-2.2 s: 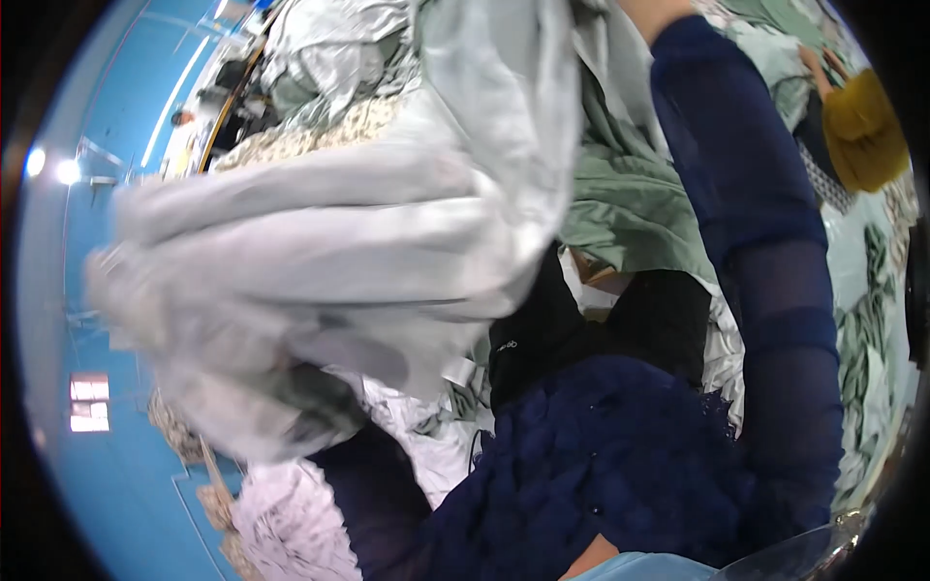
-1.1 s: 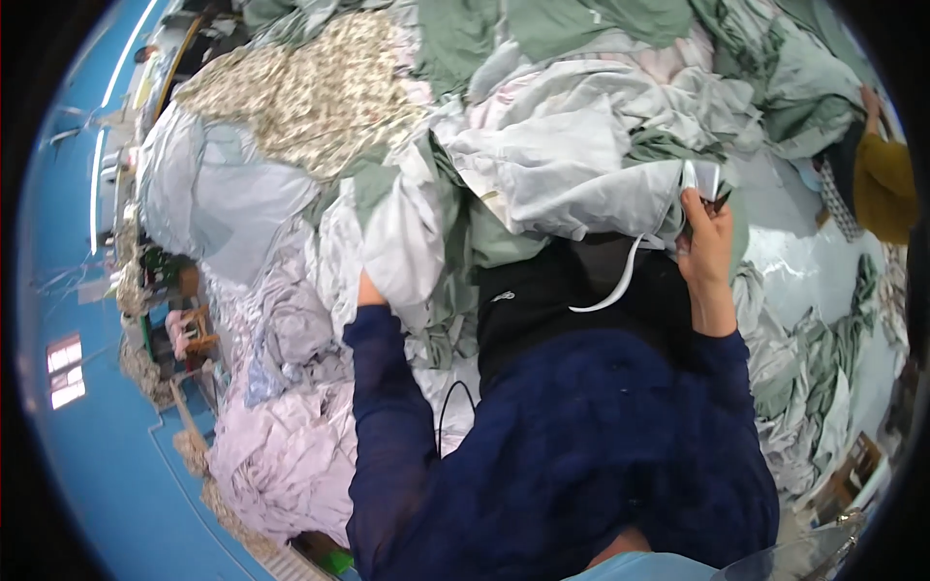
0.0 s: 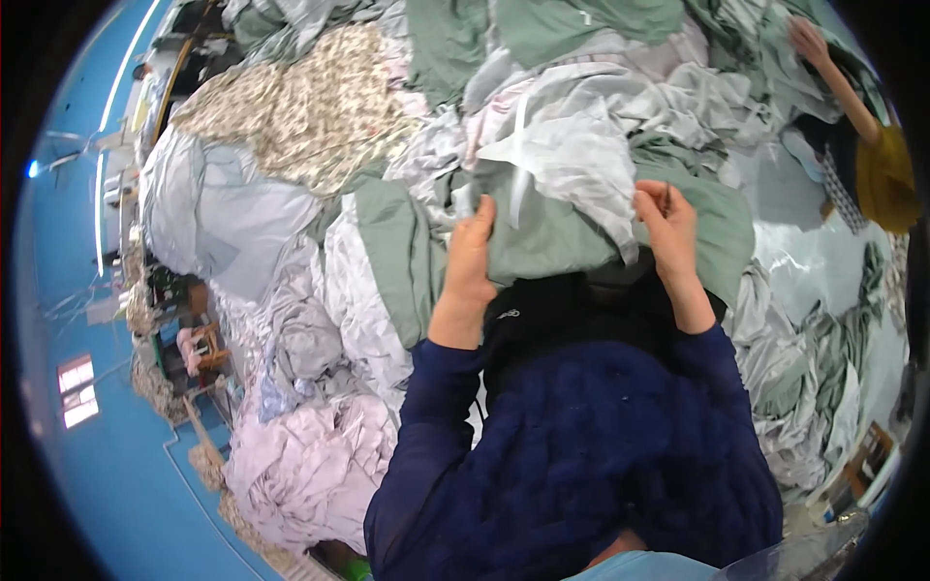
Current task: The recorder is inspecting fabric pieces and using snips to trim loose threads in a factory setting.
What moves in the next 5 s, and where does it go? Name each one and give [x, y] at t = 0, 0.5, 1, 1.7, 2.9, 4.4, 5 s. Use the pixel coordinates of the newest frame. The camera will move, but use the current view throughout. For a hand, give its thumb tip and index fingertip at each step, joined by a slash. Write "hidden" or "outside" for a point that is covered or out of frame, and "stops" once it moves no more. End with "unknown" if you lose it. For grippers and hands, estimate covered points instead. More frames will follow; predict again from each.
white and sage-green fabric cover: [559, 174] [530, 175] [544, 179] [560, 185] stops
small black thread snips: [649, 200] [594, 178] [645, 178] [690, 242] [619, 282] [711, 267] hidden
left hand: [487, 197]/[512, 196] [534, 216]/[555, 225] [549, 251]/[549, 258] [603, 253]/[611, 261] [613, 273]/[610, 284] [542, 260]/[541, 252] [412, 256]/[415, 242]
right hand: [631, 198]/[630, 190] [558, 201]/[557, 163] [611, 185]/[611, 189] [671, 234]/[672, 240] [624, 272]/[616, 298] [678, 268]/[686, 268] [650, 246]/[646, 233]

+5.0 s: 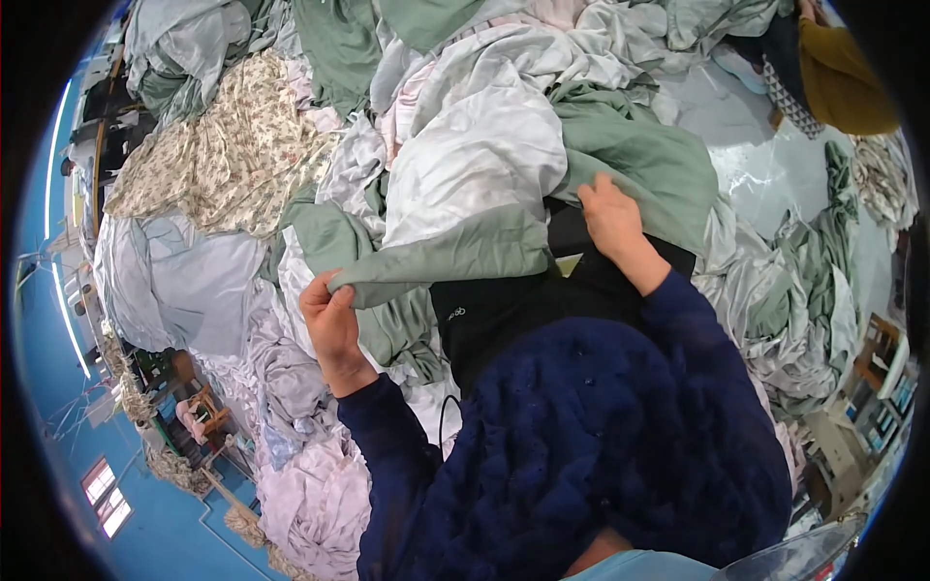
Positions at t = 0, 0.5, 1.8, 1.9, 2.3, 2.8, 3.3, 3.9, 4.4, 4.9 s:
white and sage-green fabric cover: [477, 174] [463, 177] [456, 165] [457, 163] [454, 163] [447, 171] [446, 173] [436, 180] stops
left hand: [344, 290]/[344, 275] [279, 269]/[273, 262] [247, 291]/[247, 271] [248, 283]/[250, 264] [259, 272]/[257, 254] [273, 276]/[268, 264] [286, 280]/[281, 266] [285, 282]/[282, 269] stops
right hand: [593, 205]/[585, 194] [586, 247]/[584, 242] [531, 216]/[532, 208] [532, 220]/[533, 211] [539, 225]/[539, 217] [551, 221]/[547, 192] [513, 226]/[504, 216] [532, 243]/[530, 225] [534, 228]/[535, 217] [536, 217]/[538, 216]

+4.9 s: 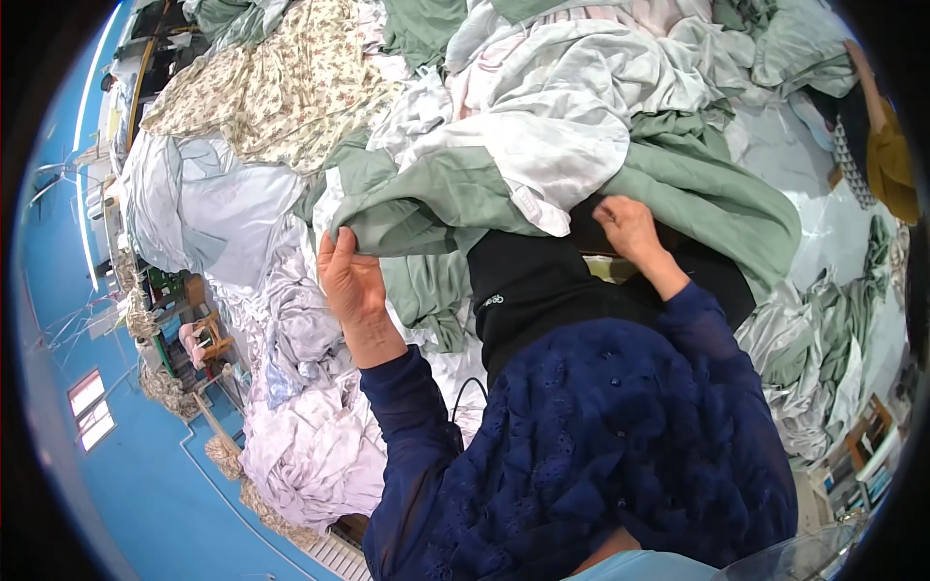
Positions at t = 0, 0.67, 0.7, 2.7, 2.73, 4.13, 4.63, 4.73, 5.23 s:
small black thread snips: hidden hidden hidden [582, 194] [582, 193] [582, 194] [566, 192] [578, 189] [541, 188]
left hand: [343, 231]/[341, 217] [350, 222]/[349, 207] [350, 223]/[349, 208] [534, 219]/[531, 197] [537, 218]/[535, 195] [542, 224]/[534, 184] [543, 223]/[535, 183] [544, 223]/[535, 183] [544, 222]/[531, 176]
right hand: [604, 214]/[606, 214] [525, 205]/[532, 188] [531, 201]/[538, 190] [559, 210]/[560, 205] [557, 209]/[559, 203] [566, 200]/[568, 200] [552, 203]/[557, 205] [561, 193]/[563, 196] [538, 192]/[543, 188]

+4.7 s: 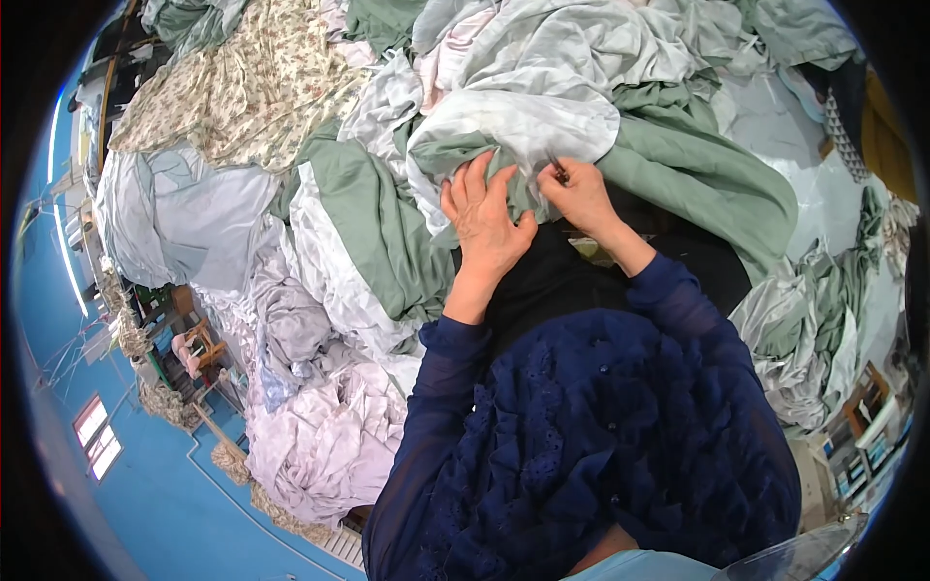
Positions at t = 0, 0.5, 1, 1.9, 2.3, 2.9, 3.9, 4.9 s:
white and sage-green fabric cover: [516, 134] [513, 133] [513, 136] [480, 164] [529, 182] [580, 182] [543, 176] [539, 167]
small black thread snips: [559, 173] [519, 174] [532, 192] [564, 242] [740, 276] [772, 272] [652, 234] hidden
left hand: [525, 212]/[512, 171] [525, 211]/[508, 164] [526, 212]/[507, 162] [525, 271]/[527, 268] [485, 235]/[488, 224] [589, 280]/[598, 281] [592, 250]/[598, 248] [550, 218]/[542, 204]
right hand: [542, 178]/[544, 181] [517, 179]/[522, 173] [585, 191]/[589, 187] [560, 250]/[511, 232] [708, 259]/[707, 251] [762, 268]/[759, 251] [624, 237]/[627, 236] [678, 229]/[680, 236]

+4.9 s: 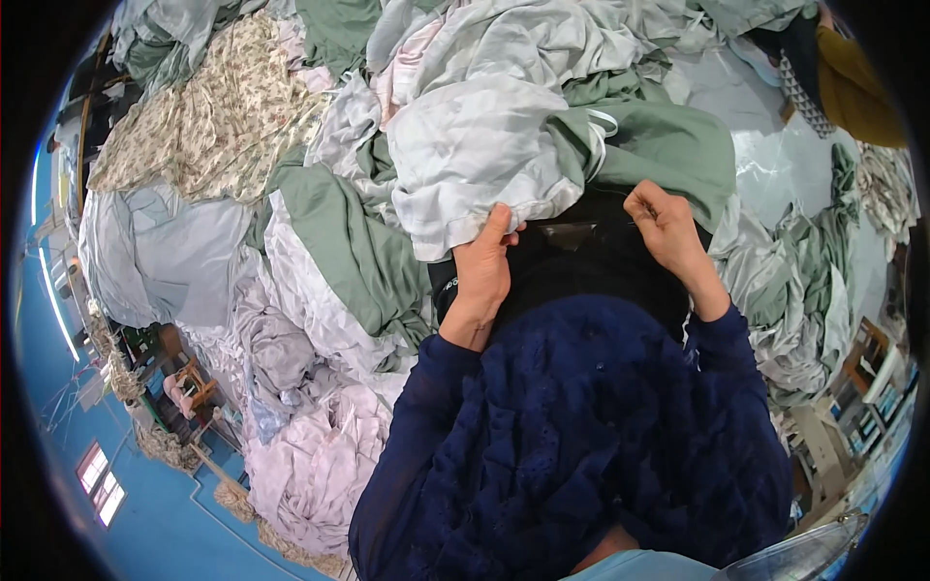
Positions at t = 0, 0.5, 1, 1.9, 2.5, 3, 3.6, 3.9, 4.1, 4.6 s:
small black thread snips: hidden hidden [604, 208] [573, 214] [551, 219] [552, 224] stops
left hand: [502, 205]/[494, 193] [489, 219]/[480, 199] [552, 207]/[548, 210] [476, 209]/[495, 199] [526, 224]/[532, 213] [528, 226]/[537, 217] [529, 224]/[539, 217] [531, 225]/[540, 218] [533, 226]/[542, 219] [537, 228]/[548, 222]
right hand: [636, 201]/[639, 207] [551, 204]/[542, 196] [582, 218]/[587, 228] [609, 216]/[604, 203] [560, 230]/[554, 204] [555, 235]/[549, 210] [562, 236]/[555, 211] stops

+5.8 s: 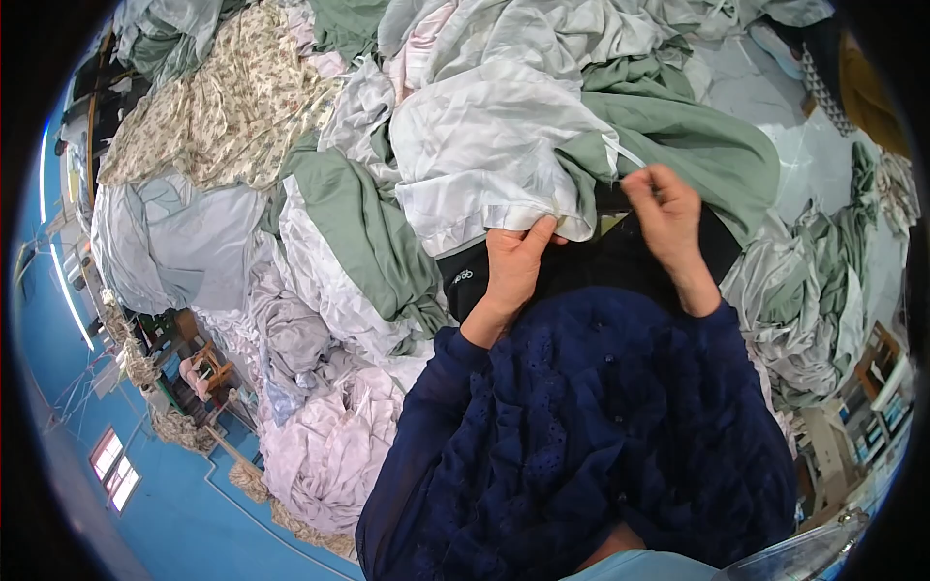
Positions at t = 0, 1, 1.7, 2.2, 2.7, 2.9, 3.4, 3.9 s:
white and sage-green fabric cover: [491, 150] [493, 145] [474, 149] [482, 148] [494, 144] [496, 138] [503, 136] [536, 148]
small black thread snips: hidden [576, 229] [543, 231] [545, 228] [687, 225] [738, 237] [751, 227] [810, 185]
left hand: [552, 217]/[559, 208] [457, 208]/[454, 182] [347, 215]/[348, 199] [370, 212]/[359, 202] [408, 191]/[396, 178] [412, 182]/[401, 163] [422, 176]/[417, 168] [533, 228]/[529, 220]
right hand: [631, 184]/[632, 187] [587, 231]/[573, 218] [542, 243]/[531, 202] [564, 226]/[543, 214] [665, 218]/[668, 210] [711, 223]/[720, 215] [731, 220]/[734, 213] [792, 182]/[794, 175]

